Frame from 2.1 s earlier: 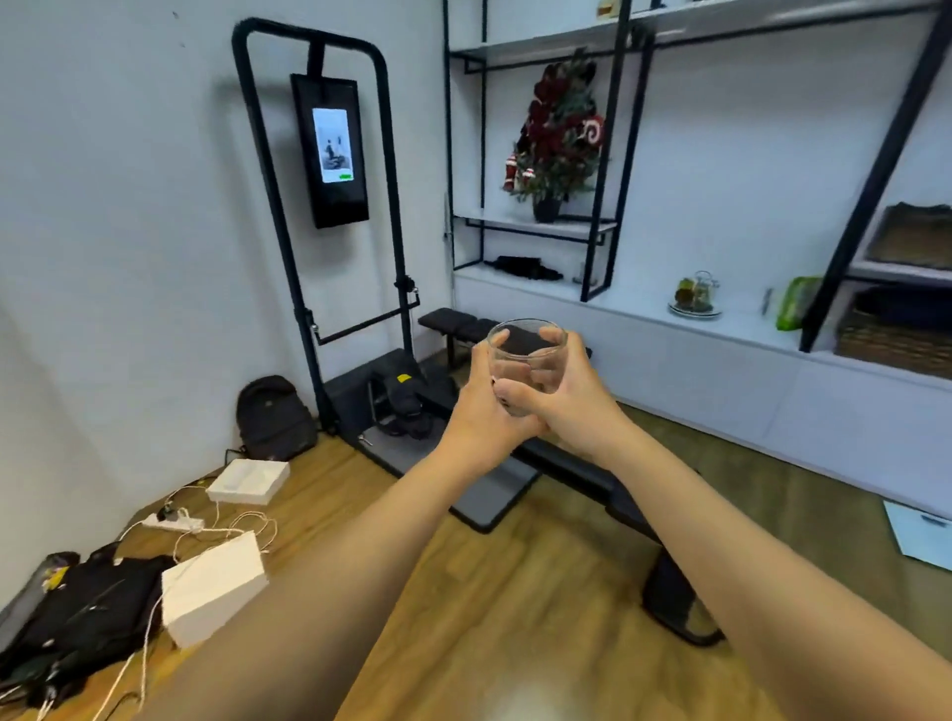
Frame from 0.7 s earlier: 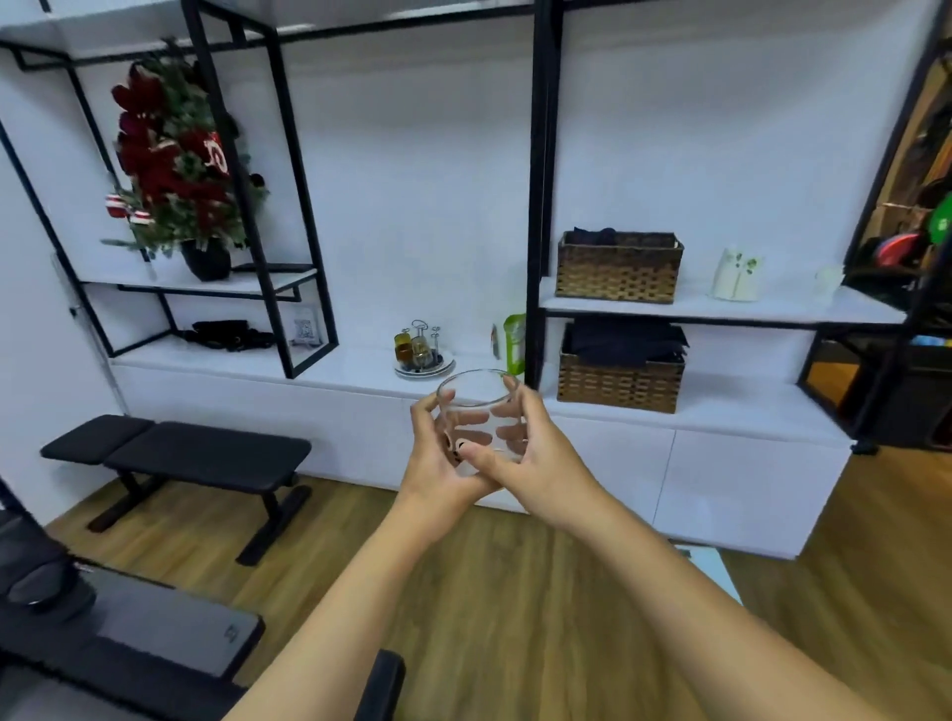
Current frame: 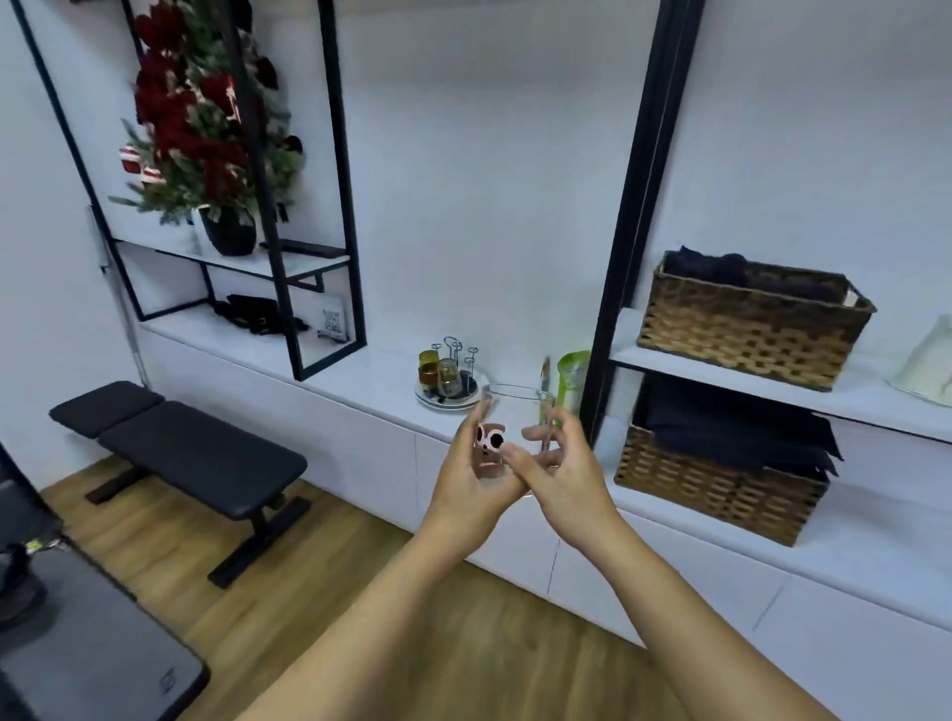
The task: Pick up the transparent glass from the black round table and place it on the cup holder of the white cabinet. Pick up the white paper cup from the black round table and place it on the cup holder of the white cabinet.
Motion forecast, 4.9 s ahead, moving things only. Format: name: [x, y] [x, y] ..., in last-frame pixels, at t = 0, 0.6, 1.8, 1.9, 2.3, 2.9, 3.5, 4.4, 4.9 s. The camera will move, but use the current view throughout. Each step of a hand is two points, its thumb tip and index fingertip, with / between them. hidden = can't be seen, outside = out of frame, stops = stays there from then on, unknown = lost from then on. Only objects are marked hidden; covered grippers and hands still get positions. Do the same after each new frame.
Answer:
transparent glass: [516, 428] [502, 357] [474, 335] [476, 338] [475, 351] [472, 369] [463, 361] stops
left hand: [535, 464]/[496, 398] [520, 371]/[491, 334] [485, 336]/[475, 324] [485, 339]/[477, 325] [483, 349]/[475, 335] [475, 368]/[475, 355] [469, 353]/[469, 352] [472, 221]/[468, 207] [455, 224]/[449, 217]
right hand: [503, 444]/[538, 405] [493, 355]/[514, 342] [478, 327]/[482, 339] [480, 330]/[480, 341] [479, 344]/[478, 352] [475, 364]/[474, 369] [471, 347]/[478, 351] [480, 220]/[486, 216] [466, 219]/[464, 216]

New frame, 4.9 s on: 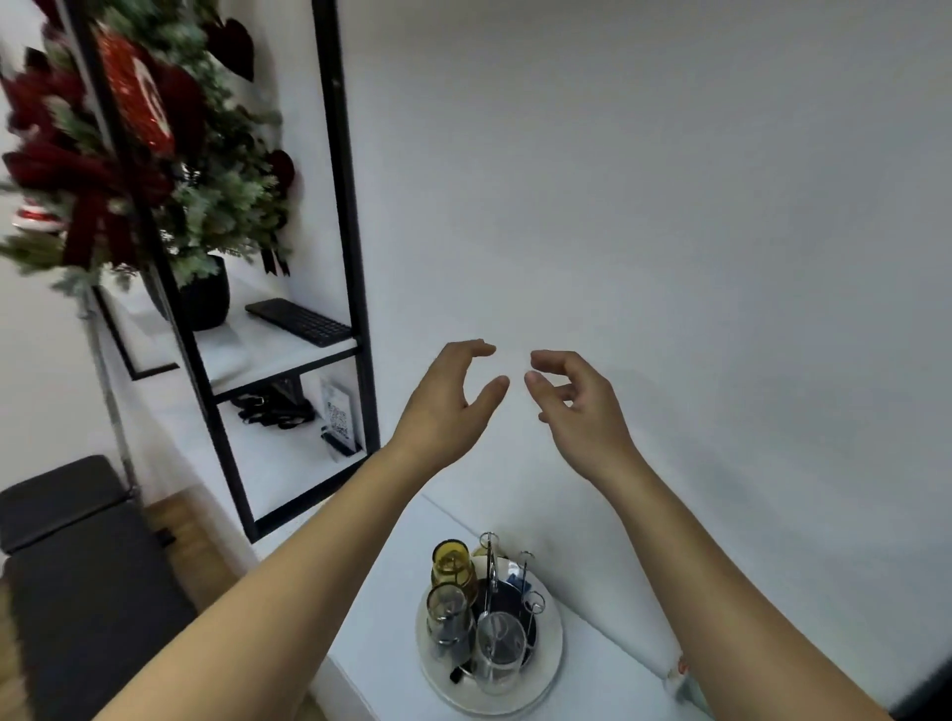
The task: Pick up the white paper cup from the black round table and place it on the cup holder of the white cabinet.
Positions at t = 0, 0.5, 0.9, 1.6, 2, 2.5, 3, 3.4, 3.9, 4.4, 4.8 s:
left hand: [501, 375]/[490, 346] [209, 634]/[198, 588] unknown
right hand: [531, 370]/[529, 353] [232, 625]/[225, 598] unknown

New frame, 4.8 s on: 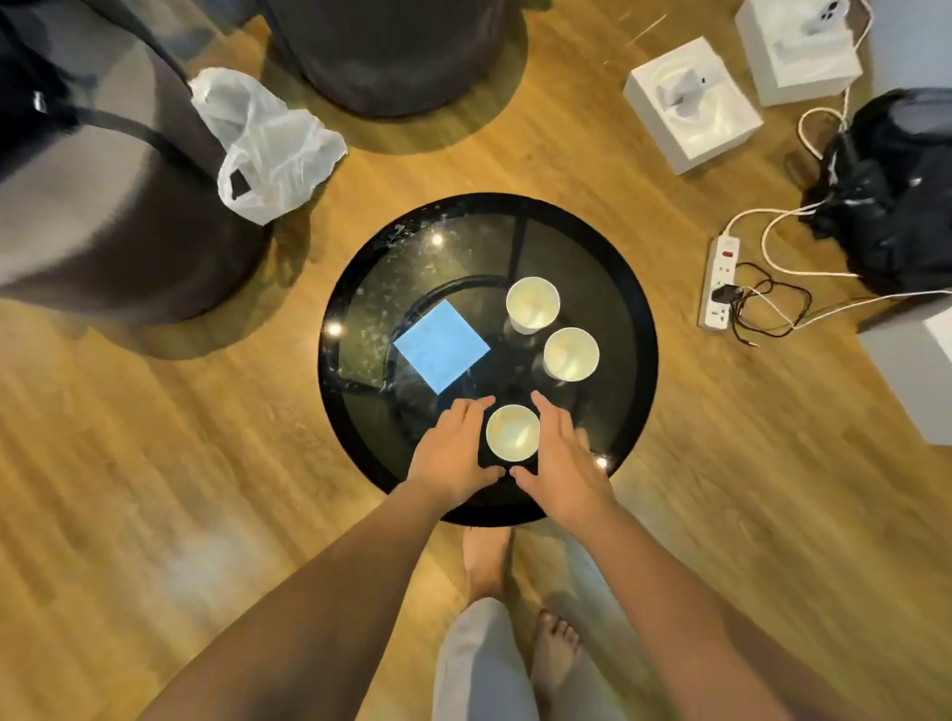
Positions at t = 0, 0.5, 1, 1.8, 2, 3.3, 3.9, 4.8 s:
white paper cup: [513, 434] [549, 371] hidden hidden hidden hidden hidden hidden
left hand: [505, 471]/[490, 399] [560, 406]/[547, 344] unknown
right hand: [511, 468]/[537, 392] [526, 405]/[567, 338] unknown

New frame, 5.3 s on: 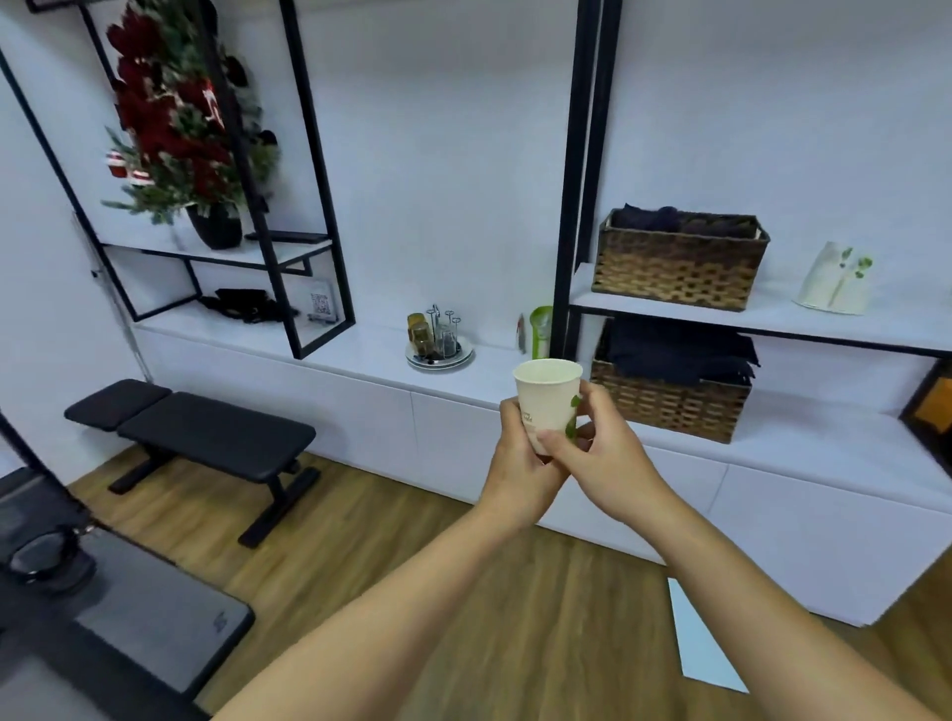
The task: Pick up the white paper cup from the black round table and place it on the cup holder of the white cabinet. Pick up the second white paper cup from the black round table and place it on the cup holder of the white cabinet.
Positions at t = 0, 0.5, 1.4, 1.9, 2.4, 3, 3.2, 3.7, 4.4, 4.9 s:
white paper cup: [547, 401] [513, 309] [444, 249] [446, 268] [457, 300] [461, 321] stops
left hand: [581, 446]/[542, 406] [532, 334]/[501, 302] [446, 260]/[435, 251] [451, 269]/[442, 261] [458, 299]/[456, 294] [453, 317]/[455, 316] [454, 316]/[456, 315] [454, 251]/[456, 247] [440, 210]/[437, 199] [414, 233]/[408, 226]
right hand: [539, 427]/[561, 378] [505, 317]/[517, 303] [442, 246]/[453, 269] [445, 256]/[454, 264] [460, 298]/[463, 301] [455, 315]/[460, 320] [456, 314]/[463, 319] [455, 247]/[456, 252] [446, 201]/[445, 200] [421, 224]/[417, 222]

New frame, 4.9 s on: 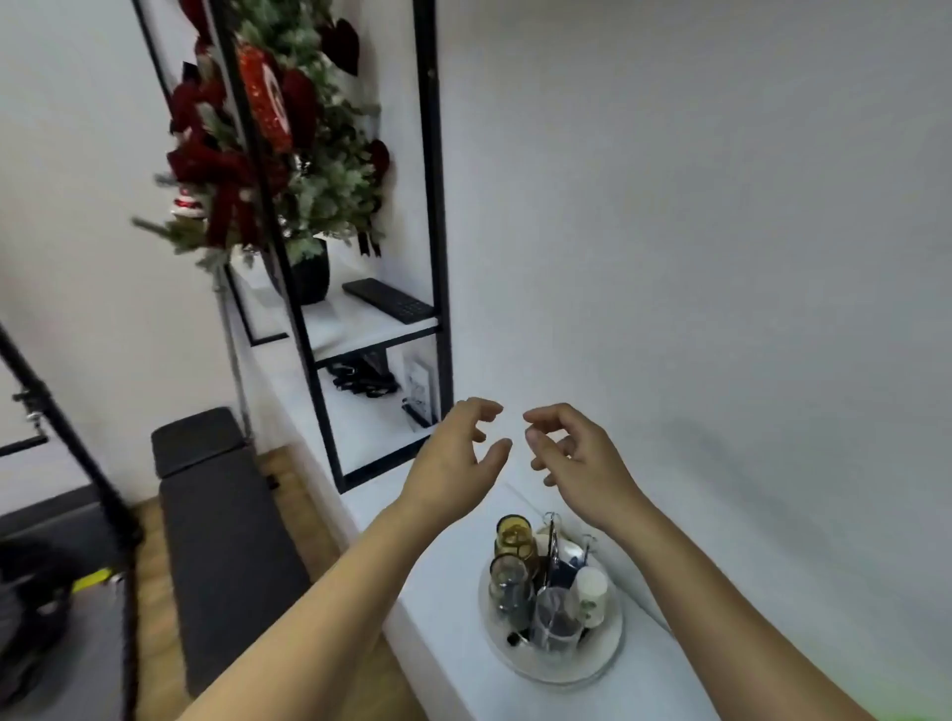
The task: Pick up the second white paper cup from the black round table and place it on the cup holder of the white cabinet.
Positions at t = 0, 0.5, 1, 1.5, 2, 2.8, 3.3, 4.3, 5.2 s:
left hand: [507, 441]/[500, 412] outside unknown
right hand: [529, 431]/[522, 419] outside unknown

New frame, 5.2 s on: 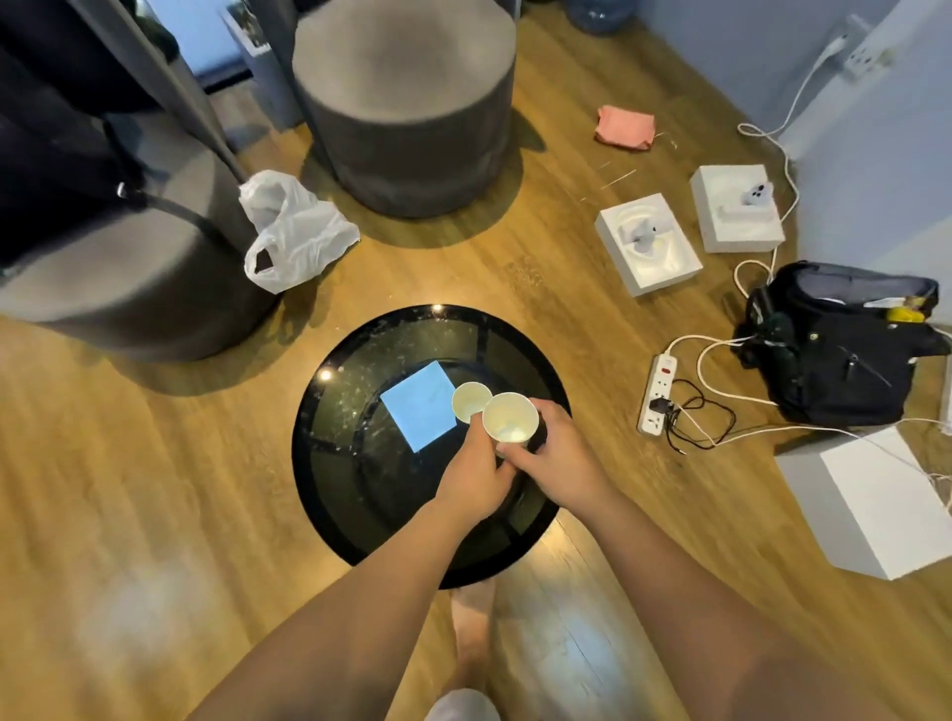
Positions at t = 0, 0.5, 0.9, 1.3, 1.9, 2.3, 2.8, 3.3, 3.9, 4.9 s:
white paper cup: [510, 422] outside hidden hidden hidden hidden hidden hidden hidden hidden
left hand: [518, 455]/[501, 412] outside unknown
right hand: [498, 447]/[520, 400] outside unknown

